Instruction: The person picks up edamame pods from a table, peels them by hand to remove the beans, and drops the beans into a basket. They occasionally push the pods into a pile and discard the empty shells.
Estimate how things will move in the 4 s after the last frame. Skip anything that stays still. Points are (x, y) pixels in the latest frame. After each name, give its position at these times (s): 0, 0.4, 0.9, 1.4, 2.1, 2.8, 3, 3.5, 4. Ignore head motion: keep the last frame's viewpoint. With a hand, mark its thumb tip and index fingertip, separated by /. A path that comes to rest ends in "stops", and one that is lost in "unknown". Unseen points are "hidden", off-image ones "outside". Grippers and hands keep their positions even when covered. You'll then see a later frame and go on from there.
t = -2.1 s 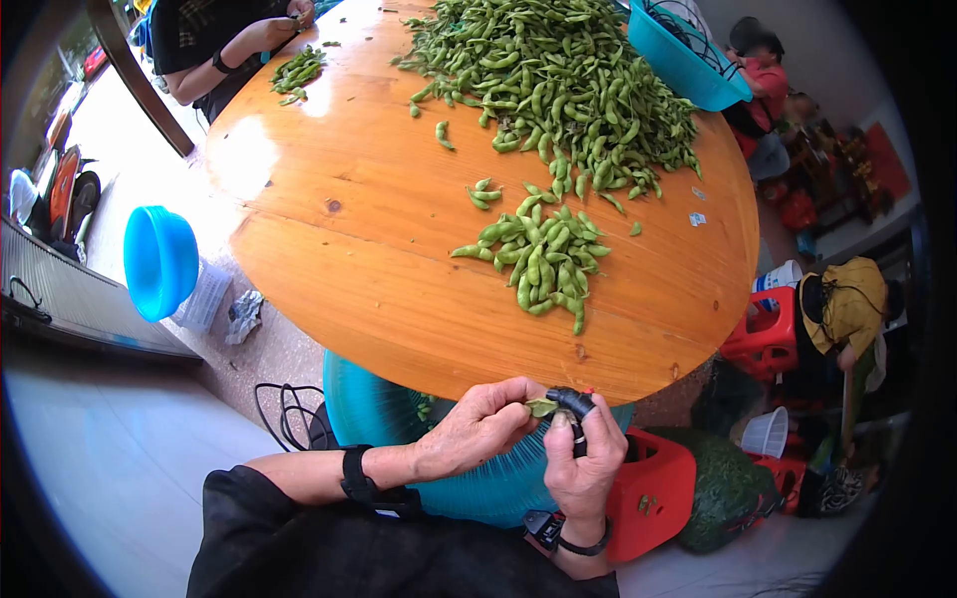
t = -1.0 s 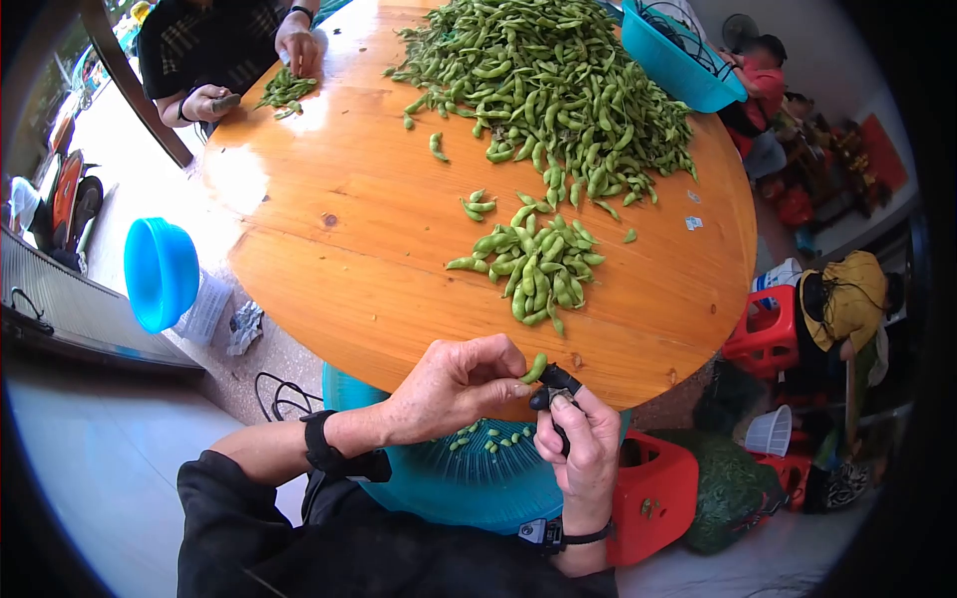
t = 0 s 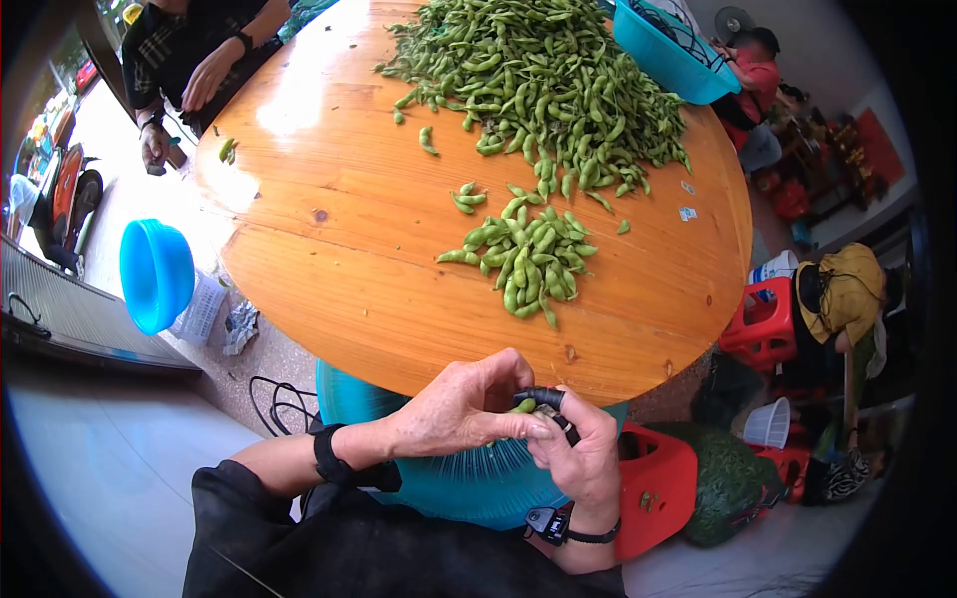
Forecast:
green edamame pod: (549, 315) (549, 315) (549, 315) (549, 315) (569, 289) (534, 389) (536, 401) (541, 413) (537, 403)
left hand: (534, 419)/(529, 390) (519, 398)/(540, 373) (517, 404)/(545, 382) (518, 408)/(546, 403) (532, 328)/(560, 308) (521, 394)/(521, 395) (524, 404)/(524, 409) (528, 409)/(528, 414) (540, 422)/(525, 414)
right hand: (534, 418)/(526, 412) (539, 407)/(539, 403) (534, 411)/(540, 402) (548, 409)/(534, 397) (685, 422)/(685, 408) (551, 403)/(537, 379) (550, 409)/(536, 391) (562, 420)/(545, 402) (557, 415)/(546, 405)

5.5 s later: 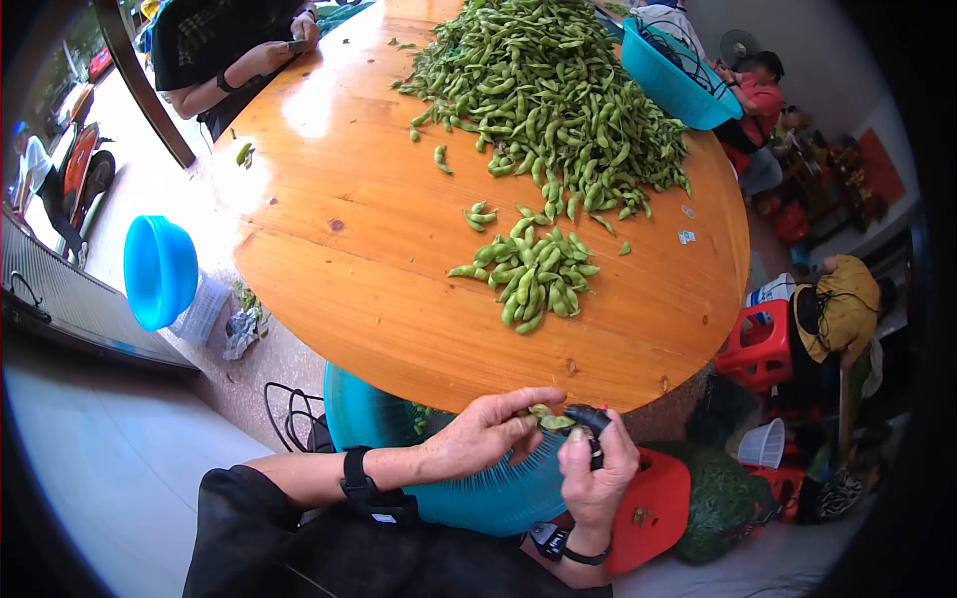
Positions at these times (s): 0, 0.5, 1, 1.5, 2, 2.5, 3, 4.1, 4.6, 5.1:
small pile of edamame pods: (534, 271) (534, 271) (534, 271) (534, 271) (534, 271) (534, 271) (534, 271) (518, 331) stops
green edamame pod: (529, 323) (531, 311) (547, 392) (542, 407) (537, 414) (527, 407) hidden hidden hidden hidden
green edamame pod: hidden hidden hidden hidden hidden hidden hidden hidden (515, 385) (519, 405)
left hand: (535, 423)/(560, 419) (515, 338)/(521, 324) (530, 406)/(528, 400) (524, 411)/(523, 413) (534, 425)/(523, 418) (517, 399)/(534, 395) (533, 341)/(556, 289) (493, 393)/(488, 380) (500, 405)/(495, 394) (499, 416)/(495, 411)
right hand: (576, 439)/(576, 427) (672, 438)/(674, 418) (557, 408)/(546, 386) (551, 415)/(538, 401) (549, 423)/(538, 415) (538, 422)/(544, 419) (683, 453)/(682, 442) (568, 427)/(559, 413) (541, 402)/(522, 392) (536, 410)/(518, 393)

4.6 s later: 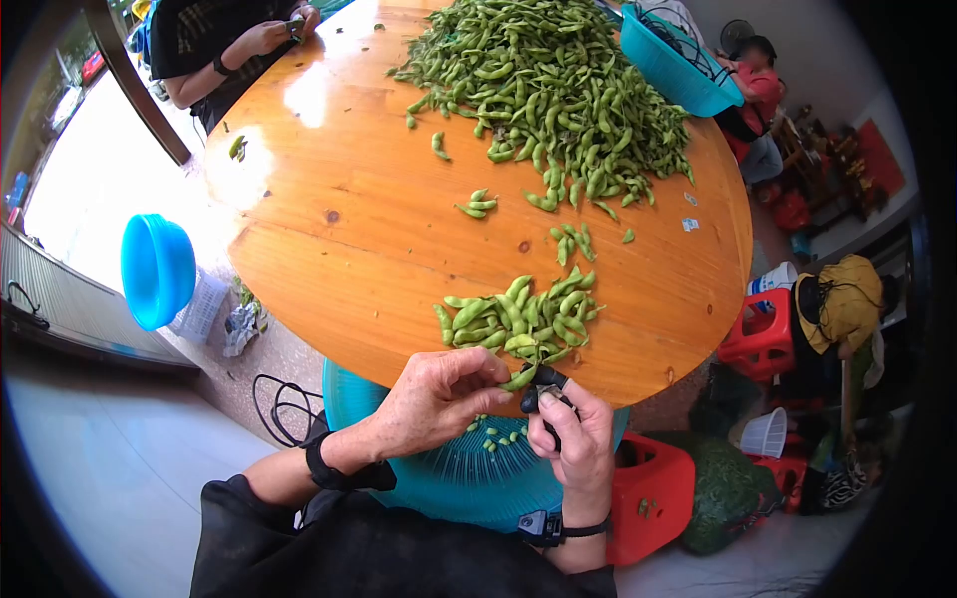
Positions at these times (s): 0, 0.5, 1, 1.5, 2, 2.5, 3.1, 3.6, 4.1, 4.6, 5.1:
green edamame pod: (520, 378) (524, 398) (531, 403) (525, 403) hidden hidden hidden hidden hidden hidden hidden
green edamame pod: (522, 342) (522, 342) (522, 342) (522, 342) (560, 439) (564, 411) (543, 404) (545, 406) (541, 412) (535, 417) (534, 425)
left hand: (504, 399)/(500, 388) (504, 410)/(499, 405) (529, 418)/(518, 402) (527, 402)/(545, 405) (530, 460)/(530, 410) (547, 417)/(552, 408) (539, 391)/(531, 393) (536, 401)/(524, 405) (528, 394)/(526, 415) (537, 430)/(526, 436) (537, 433)/(527, 440)
right hand: (547, 396)/(527, 385) (542, 404)/(523, 386) (542, 413)/(534, 407) (536, 423)/(539, 412) (578, 439)/(572, 432) (589, 423)/(590, 411) (562, 433)/(555, 427) (553, 420)/(542, 409) (557, 423)/(542, 398) (556, 427)/(543, 406) (558, 434)/(543, 420)

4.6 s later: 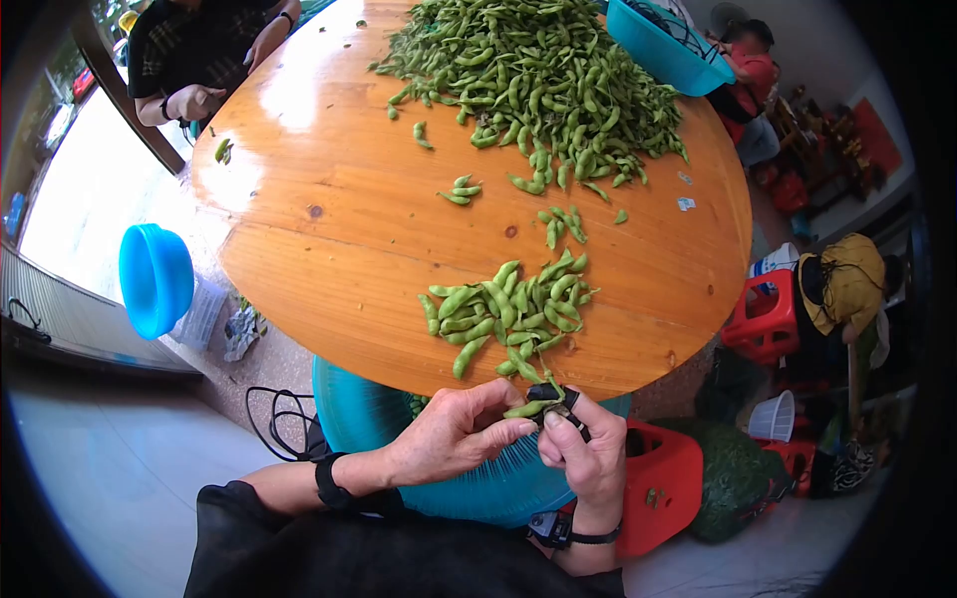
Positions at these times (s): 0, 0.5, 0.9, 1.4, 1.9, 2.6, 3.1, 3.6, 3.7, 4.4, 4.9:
green edamame pod: (526, 408) (526, 417) (531, 431) (525, 421) (527, 418) hidden hidden hidden hidden hidden hidden
green edamame pod: (523, 366) (523, 366) (523, 366) (523, 366) (523, 366) (530, 426) (520, 427) (510, 414) (498, 408) (502, 424) (483, 420)
left hand: (529, 421)/(518, 428) (528, 425)/(519, 432) (509, 412)/(512, 433) (523, 436)/(519, 408) (511, 427)/(522, 401) (529, 449)/(535, 430) (519, 454)/(518, 440) (519, 442)/(501, 450) (519, 433)/(494, 442) (522, 446)/(512, 447) (519, 435)/(524, 417)
right hand: (549, 418)/(534, 396) (552, 425)/(536, 411) (541, 431)/(532, 416) (536, 432)/(530, 427) (527, 439)/(533, 429) (558, 430)/(552, 424) (527, 433)/(529, 425) (537, 428)/(529, 416) (548, 432)/(535, 419) (528, 452)/(523, 431) (535, 440)/(528, 417)

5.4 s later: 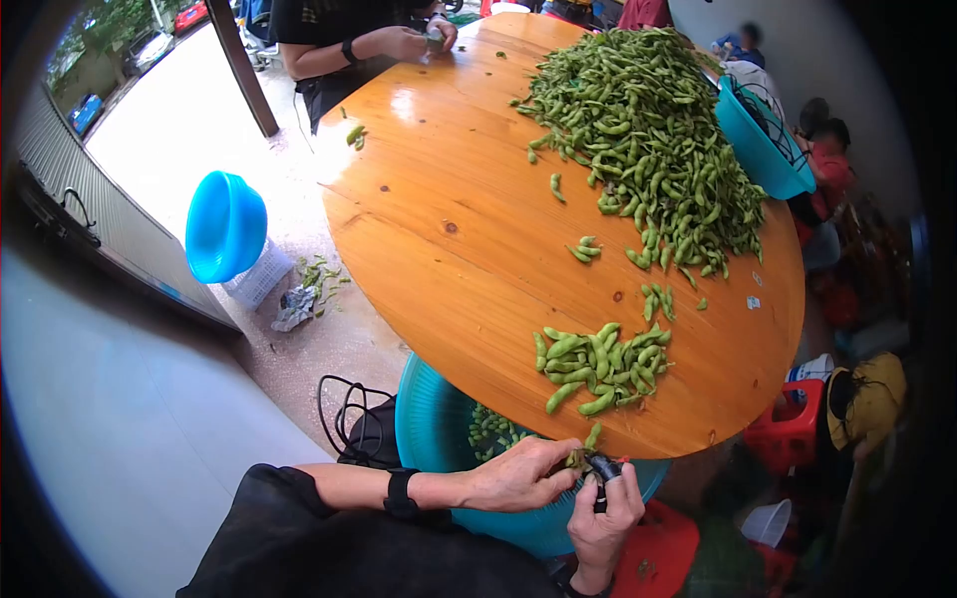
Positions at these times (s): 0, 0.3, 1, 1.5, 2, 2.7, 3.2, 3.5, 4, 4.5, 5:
green edamame pod: (576, 460) (601, 456) hidden hidden hidden hidden hidden hidden hidden hidden hidden
green edamame pod: (592, 437) (592, 437) (630, 460) (625, 436) (658, 453) (625, 437) (619, 451) (626, 457) (602, 460) (593, 465) hidden
left hand: (577, 474)/(581, 464) (568, 485)/(575, 482) (602, 458)/(619, 432) (607, 451)/(596, 460) (599, 497)/(606, 466) (603, 438)/(607, 427) (595, 457)/(593, 450) (606, 471)/(604, 466) (594, 460)/(571, 480) (570, 464)/(584, 462) (562, 496)/(606, 448)
right hand: (593, 482)/(594, 463) (604, 481)/(608, 467) (629, 475)/(628, 455) (653, 493)/(652, 475) (640, 475)/(642, 465) (630, 464)/(623, 445) (618, 464)/(611, 447) (625, 466)/(615, 454) (600, 477)/(595, 469) (602, 476)/(606, 467) (578, 488)/(597, 486)

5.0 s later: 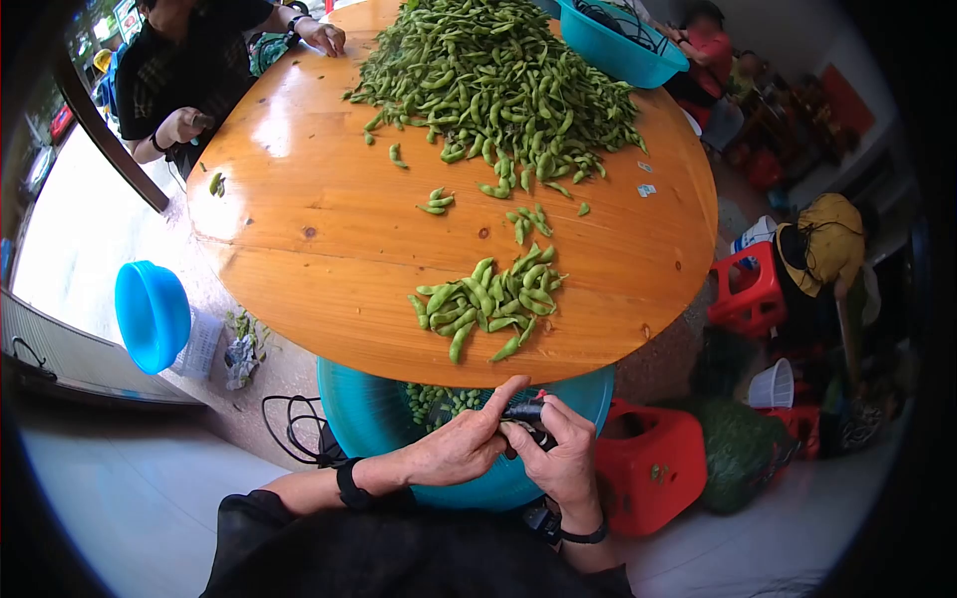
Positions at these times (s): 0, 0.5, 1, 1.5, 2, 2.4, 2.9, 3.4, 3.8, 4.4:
green edamame pod: (459, 341) (485, 356) (510, 371) (502, 367) hidden hidden hidden hidden hidden hidden
left hand: (497, 439)/(522, 379) (509, 369)/(508, 351) (505, 377)/(501, 374) (498, 375)/(490, 378) (486, 429)/(463, 428) (455, 435)/(459, 420) (439, 426)/(455, 418) (439, 408)/(469, 403) (432, 413)/(459, 406) (406, 417)/(420, 412)
right hand: (505, 427)/(524, 419) (647, 399)/(653, 390) (523, 386)/(514, 373) (518, 373)/(508, 366) (497, 431)/(492, 421) (477, 438)/(482, 438) (628, 415)/(628, 409) (587, 411)/(588, 407) (608, 398)/(610, 397) (602, 424)/(601, 412)

